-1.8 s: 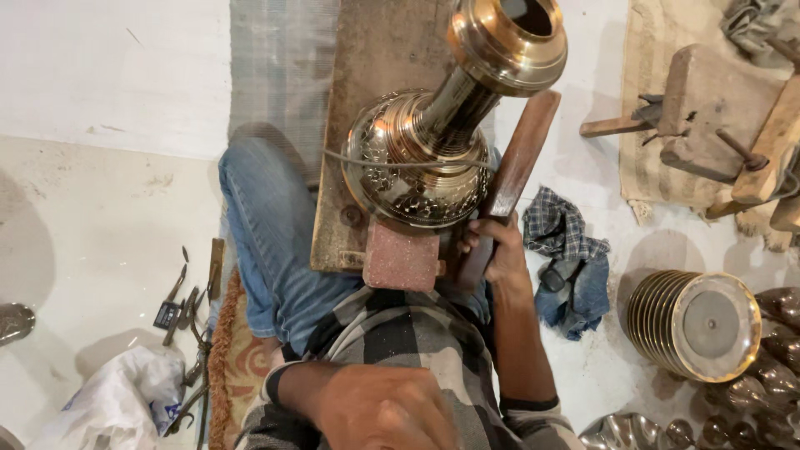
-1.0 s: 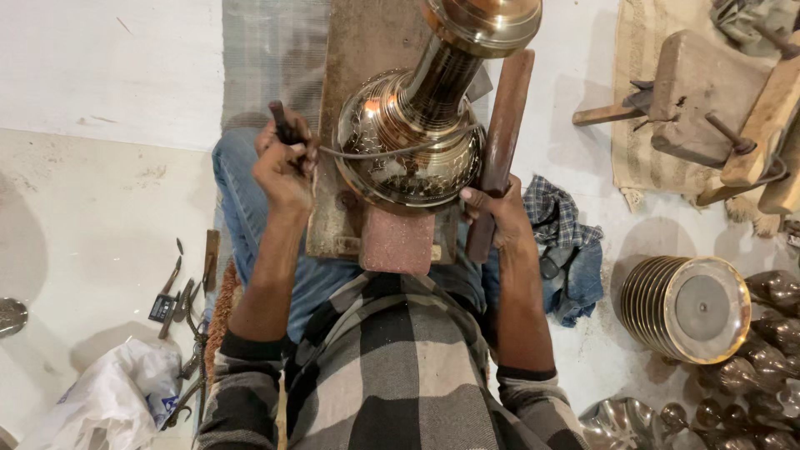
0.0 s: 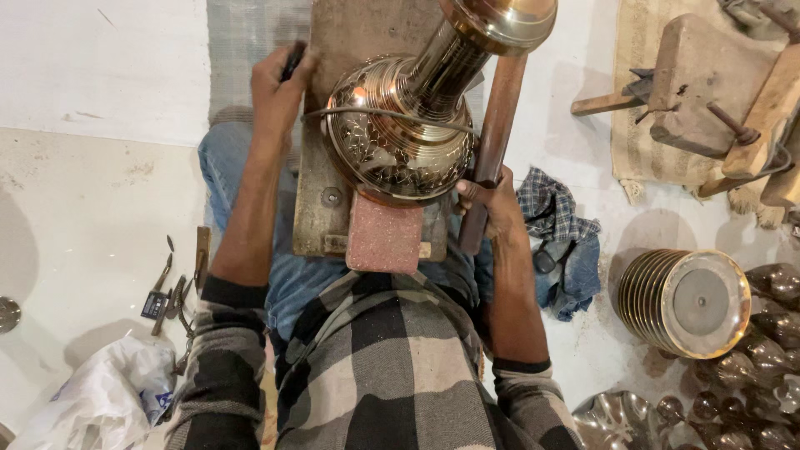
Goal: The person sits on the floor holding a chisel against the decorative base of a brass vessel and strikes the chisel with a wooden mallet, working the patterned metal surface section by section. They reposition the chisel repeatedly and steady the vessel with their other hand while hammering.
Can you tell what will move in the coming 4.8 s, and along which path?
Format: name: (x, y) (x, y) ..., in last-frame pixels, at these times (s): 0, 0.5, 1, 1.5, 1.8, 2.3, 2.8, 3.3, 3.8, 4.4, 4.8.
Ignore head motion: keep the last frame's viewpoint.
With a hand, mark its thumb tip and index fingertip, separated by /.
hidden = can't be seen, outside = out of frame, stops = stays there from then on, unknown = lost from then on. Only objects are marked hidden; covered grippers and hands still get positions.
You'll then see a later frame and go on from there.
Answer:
wooden mallet stick: (494, 135) (493, 153) (485, 168) (543, 271) (495, 227) (524, 242) (507, 225) (569, 243) (514, 238) (533, 250) (554, 252)
small dark chisel: (292, 61) (270, 139) (407, 165) (434, 177) (446, 195) (453, 190) (443, 188) (446, 191) (453, 193) (455, 200) (456, 202)
left hand: (334, 36)/(322, 38) (300, 151)/(285, 117) (417, 200)/(425, 154) (400, 203)/(429, 151) (406, 201)/(442, 177) (420, 188)/(449, 172) (419, 186)/(440, 174) (422, 190)/(441, 173) (429, 193)/(443, 177) (431, 196)/(452, 183) (433, 194)/(452, 184)
right hand: (446, 171)/(459, 159) (445, 195)/(453, 188) (444, 207)/(451, 198) (453, 251)/(480, 236) (469, 274)/(487, 245) (528, 290)/(559, 250) (527, 279)/(545, 236) (524, 285)/(550, 248) (523, 291)/(549, 248) (520, 293)/(549, 254) (521, 292)/(560, 247)

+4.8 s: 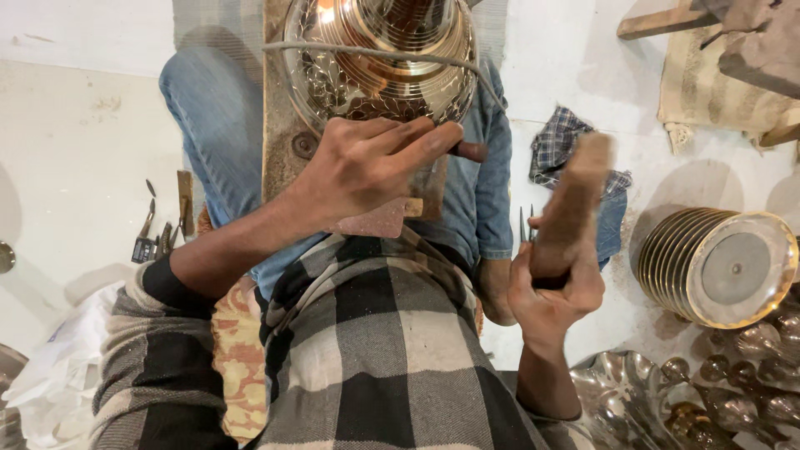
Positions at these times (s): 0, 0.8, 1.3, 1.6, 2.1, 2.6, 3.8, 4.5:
wooden mallet stick: (570, 210) (585, 225) (534, 205) (573, 214) (576, 204) (552, 200) (601, 223) (589, 228)
small dark chisel: (460, 149) (462, 150) (468, 145) (467, 145) (479, 145) (483, 145) (482, 150) (489, 157)
left hand: (435, 139)/(457, 127) (433, 141)/(459, 128) (437, 131)/(469, 125) (432, 128)/(471, 129) (444, 130)/(477, 123) (448, 129)/(482, 120) (446, 125)/(487, 126) (454, 125)/(496, 133)
right hand: (528, 252)/(578, 206) (527, 253)/(566, 218) (531, 249)/(556, 214) (535, 240)/(567, 214) (539, 237)/(579, 202) (544, 237)/(572, 203) (558, 238)/(590, 215) (563, 239)/(602, 235)

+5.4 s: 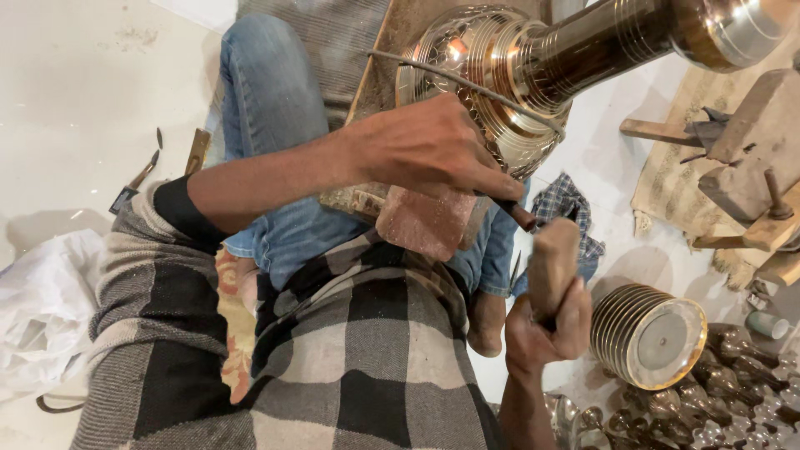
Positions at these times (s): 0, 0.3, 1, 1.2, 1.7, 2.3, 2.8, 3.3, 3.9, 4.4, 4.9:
wooden mallet stick: (551, 269) (549, 274) (575, 307) (571, 303) (538, 286) (549, 296) (562, 282) (538, 251) (590, 301) (602, 318) (556, 265)
small dark chisel: (514, 210) (508, 208) (504, 213) (506, 217) (499, 224) (493, 227) (484, 115) (491, 208) (488, 221) (496, 221) (486, 213)
left hand: (492, 172)/(519, 190) (492, 177)/(520, 194) (481, 178)/(518, 196) (483, 177)/(515, 200) (472, 185)/(508, 205) (464, 185)/(506, 210) (462, 147)/(495, 88) (456, 166)/(501, 195) (466, 181)/(501, 215) (474, 170)/(507, 206) (473, 167)/(503, 194)
right hand: (542, 287)/(571, 272) (546, 290)/(570, 283) (540, 290)/(568, 283) (542, 286)/(581, 280) (537, 291)/(559, 289) (537, 298)/(558, 292) (511, 282)/(532, 266) (501, 252)/(509, 251) (543, 252)/(562, 255) (562, 255)/(586, 263) (556, 249)/(576, 261)

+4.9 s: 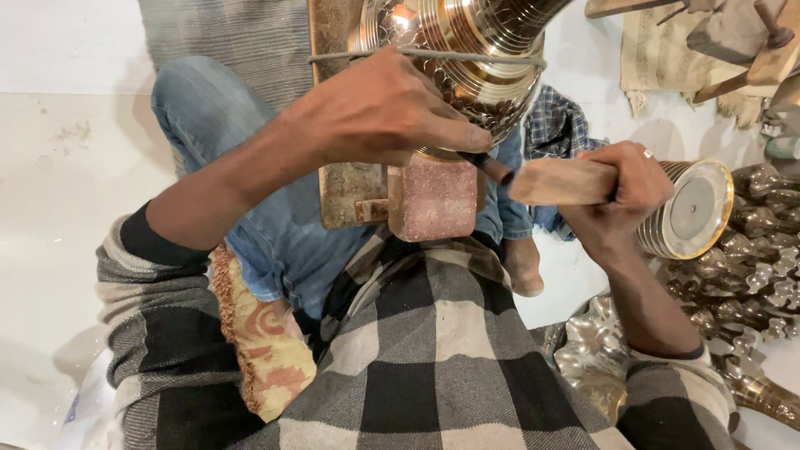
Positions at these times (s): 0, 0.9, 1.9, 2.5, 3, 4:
wooden mallet stick: (569, 183) (582, 185) (575, 179) (609, 175) (583, 167) (604, 176)
small dark chisel: (486, 164) (468, 152) (464, 147) (467, 144) (465, 142) (399, 68)
left hand: (455, 123)/(497, 140) (419, 125)/(467, 124) (407, 104)/(466, 117) (407, 104)/(471, 118) (417, 99)/(469, 113) (389, 44)/(413, 46)
right hand: (564, 166)/(587, 172) (579, 157)/(588, 165) (566, 177)/(594, 162) (574, 169)/(601, 166) (589, 167)/(608, 160) (561, 170)/(585, 162)

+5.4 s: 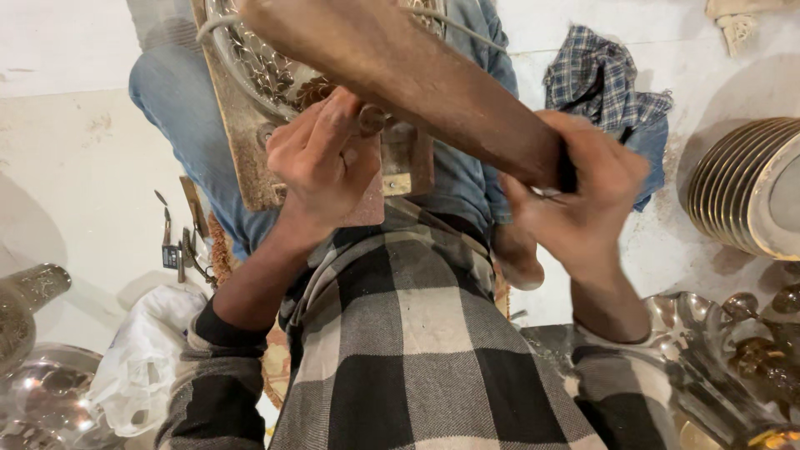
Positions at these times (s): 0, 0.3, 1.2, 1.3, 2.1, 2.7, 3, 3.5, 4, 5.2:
wooden mallet stick: (419, 81) (322, 107) (293, 133) (293, 113) (370, 60) (283, 153) (282, 168) (270, 150) (266, 157) (297, 39)
small dark chisel: (370, 120) hidden hidden hidden (312, 101) (331, 112) (330, 122) (343, 117) (351, 122) hidden
left hand: (352, 120)/(359, 84) (356, 122)/(353, 120) (361, 132)/(361, 129) (355, 127)/(354, 123) (309, 94)/(314, 82) (381, 152)/(360, 128) (357, 120)/(345, 102) (379, 145)/(365, 120) (387, 145)/(367, 121) (325, 109)/(312, 86)
right hand: (507, 169)/(527, 124) (535, 129)/(549, 103) (490, 139)/(526, 139) (489, 125)/(519, 126) (469, 178)/(484, 144) (453, 112)/(464, 80) (434, 109)/(466, 77) (440, 141)/(496, 103) (440, 121)/(497, 103) (476, 170)/(491, 129)

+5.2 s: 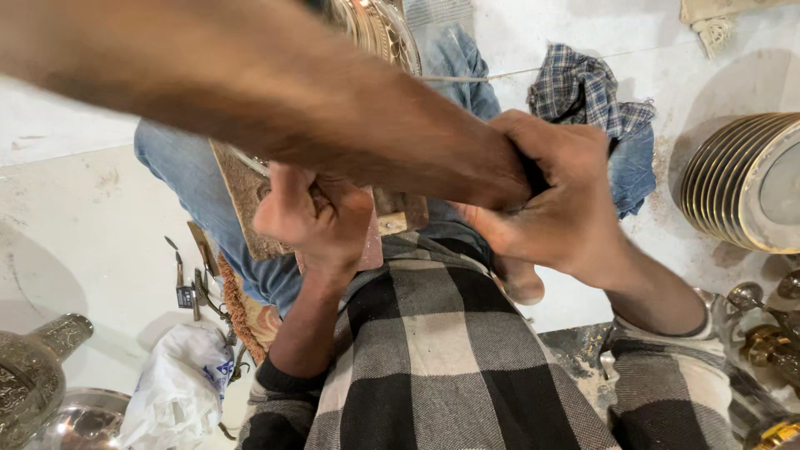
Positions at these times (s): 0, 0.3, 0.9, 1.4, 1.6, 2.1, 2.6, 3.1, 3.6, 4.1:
wooden mallet stick: (288, 100) (280, 158) (274, 148) (264, 175) (262, 212) (264, 164) (268, 153) (257, 152) (252, 164) (262, 97)
left hand: (320, 151)/(305, 132) (344, 172)/(331, 157) (353, 172)/(338, 160) (354, 174)/(336, 164) (359, 177)/(342, 166) (352, 179)/(335, 173) (338, 171)/(338, 169) (345, 177)/(343, 189) (347, 176)/(340, 179) (317, 161)/(305, 158)
right hand: (468, 203)/(479, 164) (480, 174)/(471, 121) (443, 142)/(479, 111) (420, 153)/(451, 115) (454, 160)/(468, 134) (439, 149)/(477, 118) (435, 147)/(476, 112) (447, 140)/(482, 109) (437, 137)/(475, 108) (436, 193)/(447, 157)

